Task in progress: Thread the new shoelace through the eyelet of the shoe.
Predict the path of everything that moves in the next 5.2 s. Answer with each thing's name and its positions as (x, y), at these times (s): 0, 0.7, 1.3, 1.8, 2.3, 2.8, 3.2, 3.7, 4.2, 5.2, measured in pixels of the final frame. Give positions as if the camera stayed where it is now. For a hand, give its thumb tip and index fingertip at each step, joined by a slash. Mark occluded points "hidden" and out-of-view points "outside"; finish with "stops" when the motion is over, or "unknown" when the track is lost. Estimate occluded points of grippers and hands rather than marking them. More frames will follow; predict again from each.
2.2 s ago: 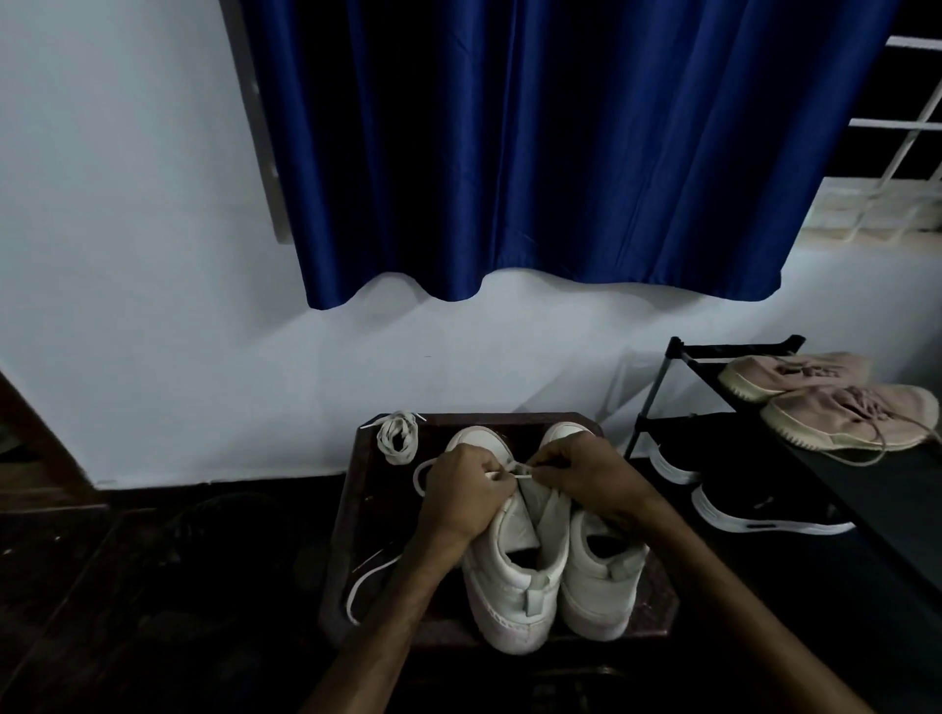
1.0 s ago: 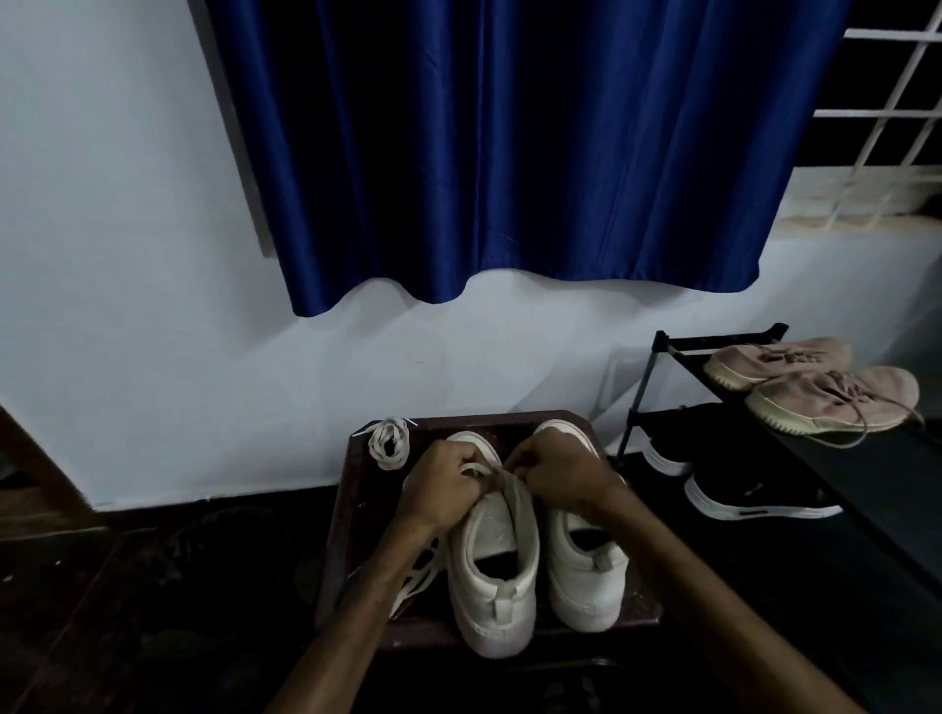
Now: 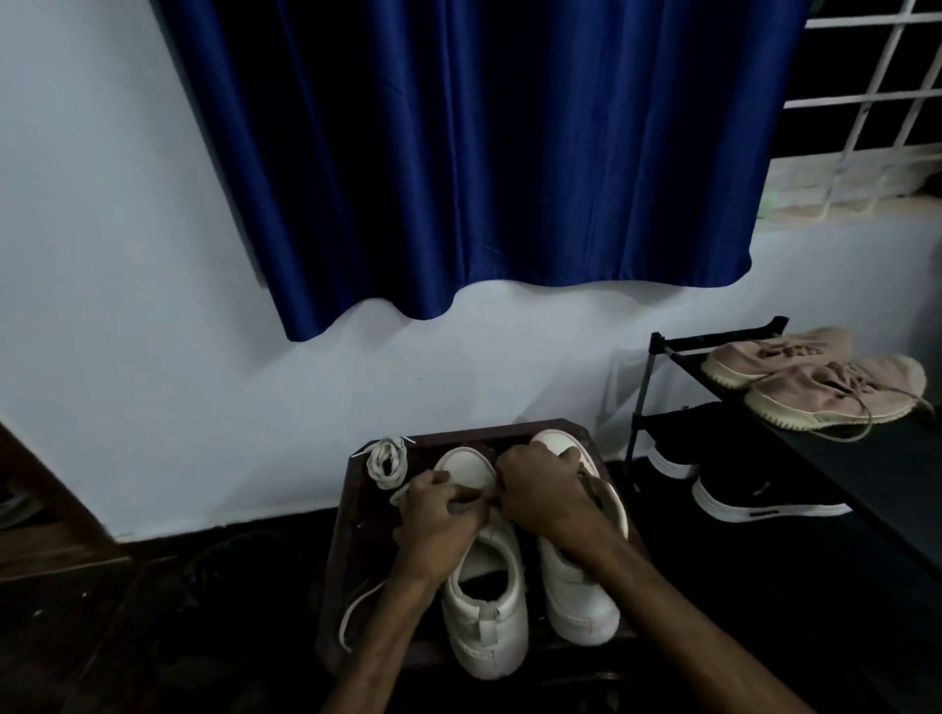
flat white shoelace: (489, 496) (488, 499) (488, 499) (532, 473) (523, 488) (492, 502) (478, 500) (488, 492) (461, 340) (476, 470)
left hand: (487, 503)/(483, 497) (492, 500)/(485, 493) (495, 499)/(489, 499) (491, 507)/(483, 488) (492, 505)/(483, 493) (496, 502)/(480, 495) (448, 495)/(442, 496) (433, 497)/(430, 514) (506, 380)/(532, 388) (459, 430)/(440, 453)
right hand: (495, 485)/(504, 479) (497, 487)/(500, 484) (485, 491)/(504, 482) (572, 453)/(578, 436) (560, 471)/(572, 455) (496, 495)/(505, 491) (501, 487)/(517, 489) (488, 453)/(507, 469) (437, 280)/(429, 241) (463, 435)/(466, 446)

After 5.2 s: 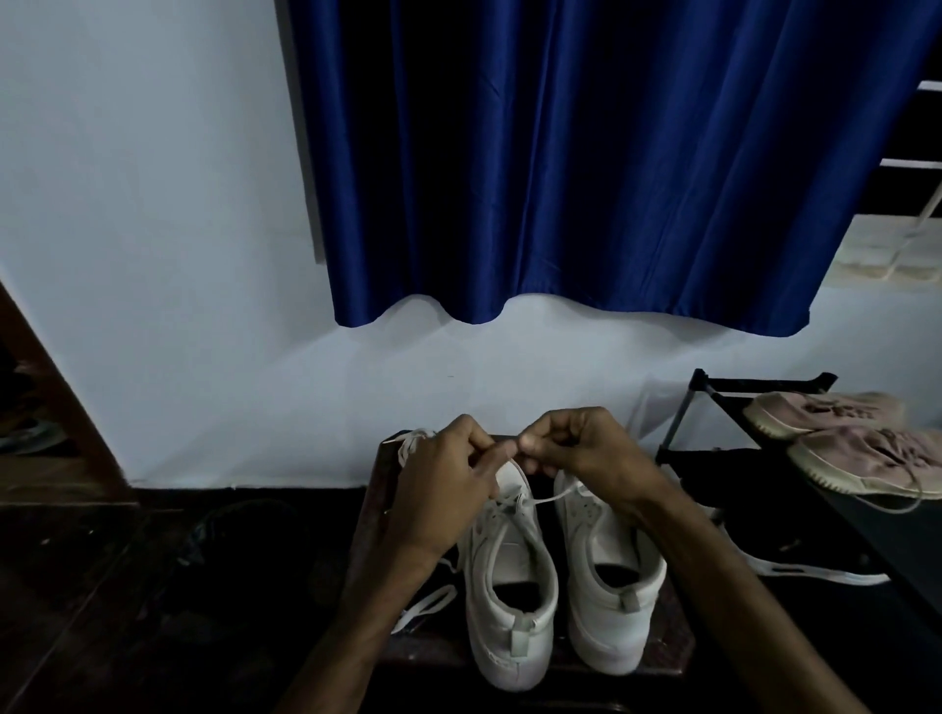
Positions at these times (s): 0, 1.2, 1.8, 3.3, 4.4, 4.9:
flat white shoelace: (527, 478) (483, 508) (501, 512) (506, 514) (481, 533) (451, 559)
left hand: (516, 436)/(493, 455) (483, 504)/(483, 521) (496, 518)/(490, 520) (504, 515)/(494, 514) (470, 533)/(472, 541) unknown
right hand: (517, 441)/(518, 453) (492, 503)/(498, 511) (496, 527)/(505, 518) (511, 544)/(503, 513) (510, 530)/(527, 519) (519, 533)/(527, 512)

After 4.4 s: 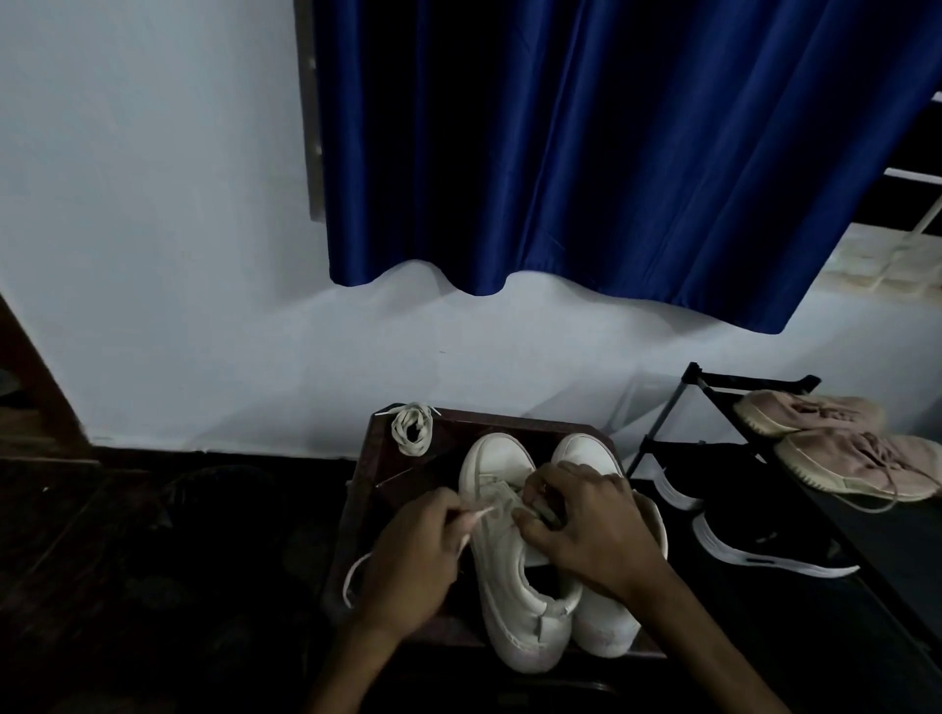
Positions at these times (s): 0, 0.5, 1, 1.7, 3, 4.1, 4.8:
flat white shoelace: (483, 512) (453, 537) (417, 567) (467, 494) (447, 406) (519, 490) (525, 485)
right hand: (515, 511)/(531, 501) (524, 514)/(531, 494) (526, 518)/(537, 489) (466, 330)/(480, 380) (442, 399)/(441, 439) (550, 492)/(546, 492) (554, 492)/(547, 490)

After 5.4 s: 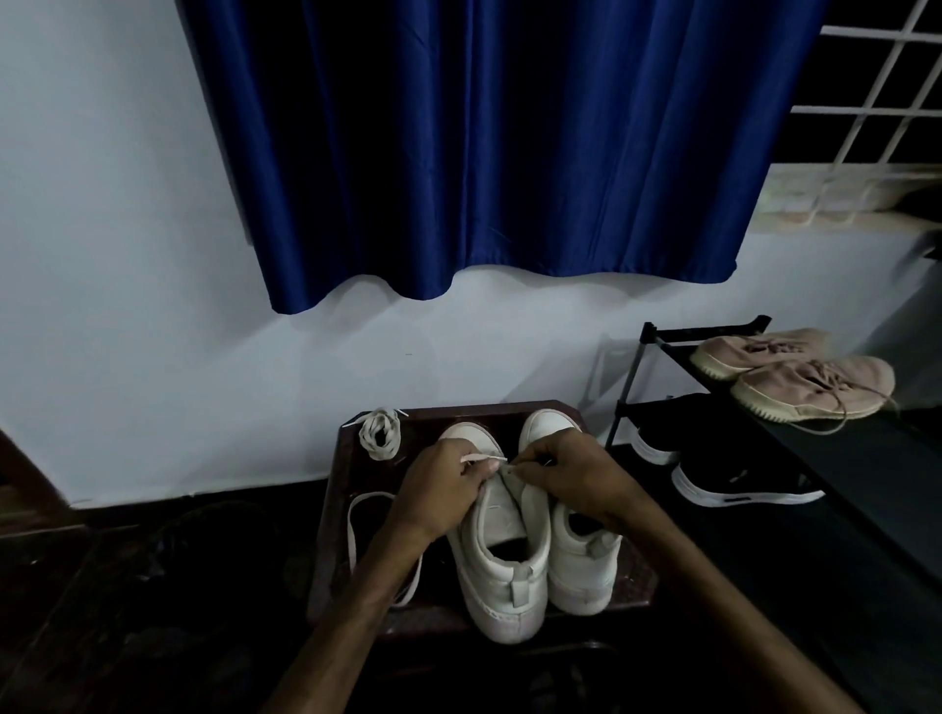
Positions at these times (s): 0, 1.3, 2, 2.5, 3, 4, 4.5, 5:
white sneaker: (496, 537) (497, 538) (467, 547) stops
flat white shoelace: (483, 459) (497, 469) (512, 486) (492, 483) (510, 470) (551, 451) (495, 481) (480, 479)
left hand: (495, 459)/(475, 478) (506, 470)/(502, 486) (495, 495)/(489, 494) (491, 494)/(488, 497) (499, 494)/(493, 499) (498, 491)/(489, 488) (501, 491)/(475, 472) (456, 491)/(455, 495)
right hand: (517, 466)/(511, 467) (512, 463)/(516, 479) (554, 466)/(556, 465) (506, 475)/(507, 473) (508, 465)/(508, 451) (603, 440)/(609, 440) (504, 483)/(506, 486) (522, 491)/(515, 485)

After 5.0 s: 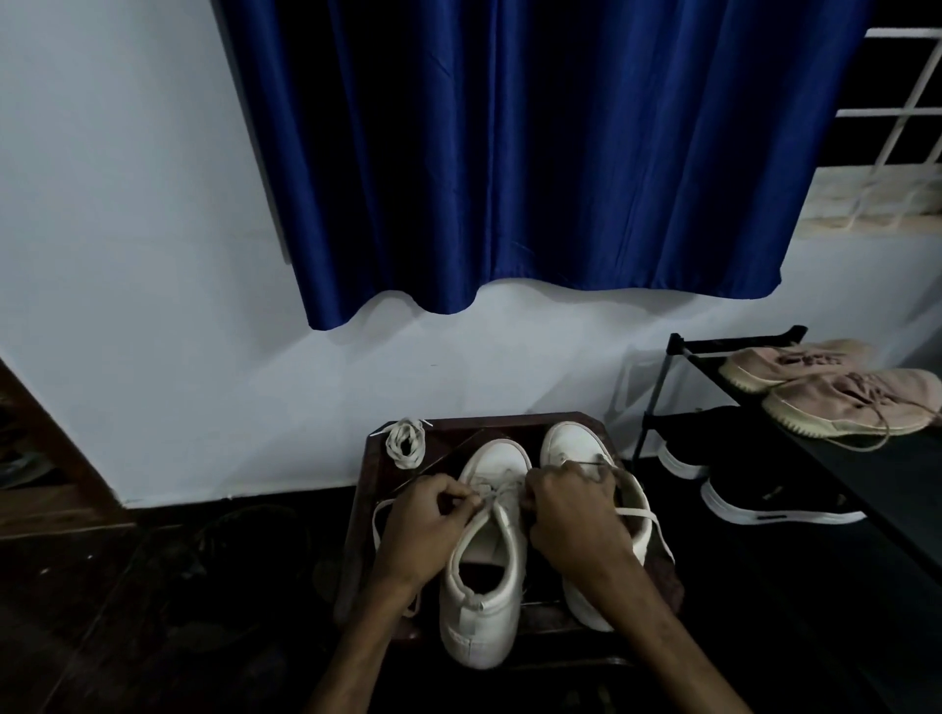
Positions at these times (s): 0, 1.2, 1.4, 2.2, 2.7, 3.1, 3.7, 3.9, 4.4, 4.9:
white sneaker: (486, 556) (498, 533) (493, 531) (492, 530) (492, 530) (492, 530) (493, 528) (490, 530) (490, 534) (498, 541)
flat white shoelace: (500, 490) (507, 477) (525, 462) (567, 353) (532, 442) (534, 441) (500, 448) (475, 462) (462, 483) (471, 482)
left hand: (477, 501)/(476, 505) (480, 492)/(469, 479) (479, 472)/(458, 467) (473, 283)/(491, 318) (524, 388)/(511, 359) (522, 385)/(498, 368) (473, 478)/(465, 500) (456, 483)/(463, 499) (456, 480)/(465, 494) (469, 505)/(475, 489)
right hand: (542, 503)/(535, 497) (526, 466)/(533, 469) (544, 422)/(551, 427) (606, 233)/(594, 196) (540, 329)/(528, 348) (527, 398)/(525, 422) (497, 434)/(495, 436) (484, 455)/(484, 466) (474, 469)/(473, 470) (474, 473)/(490, 454)

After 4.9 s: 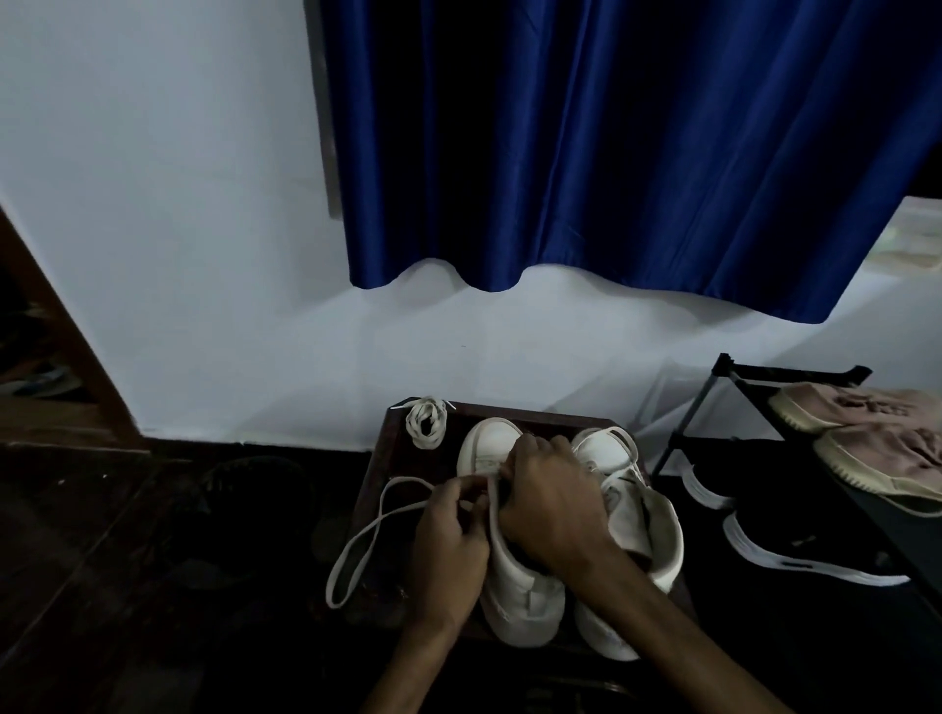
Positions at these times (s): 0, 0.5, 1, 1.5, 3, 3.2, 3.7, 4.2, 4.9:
white sneaker: (511, 542) (516, 537) (508, 527) (508, 531) (498, 524) (503, 524) stops
flat white shoelace: (493, 477) (492, 476) (459, 492) (497, 474) (439, 500) (472, 494) (375, 486) (446, 502) (426, 452)
left hand: (487, 500)/(496, 484) (501, 489)/(494, 479) (424, 506)/(433, 509) (501, 479)/(495, 480) (361, 453)/(366, 462) (508, 495)/(488, 485) (275, 462)/(271, 511) (495, 566)/(481, 582) (359, 417)/(361, 397)
right hand: (498, 469)/(517, 451) (505, 456)/(517, 488) (511, 486)/(507, 484) (506, 488)/(510, 484) (499, 498)/(533, 492) (504, 499)/(534, 491) (508, 499)/(537, 492) (442, 451)/(455, 452) (439, 351)/(450, 344)

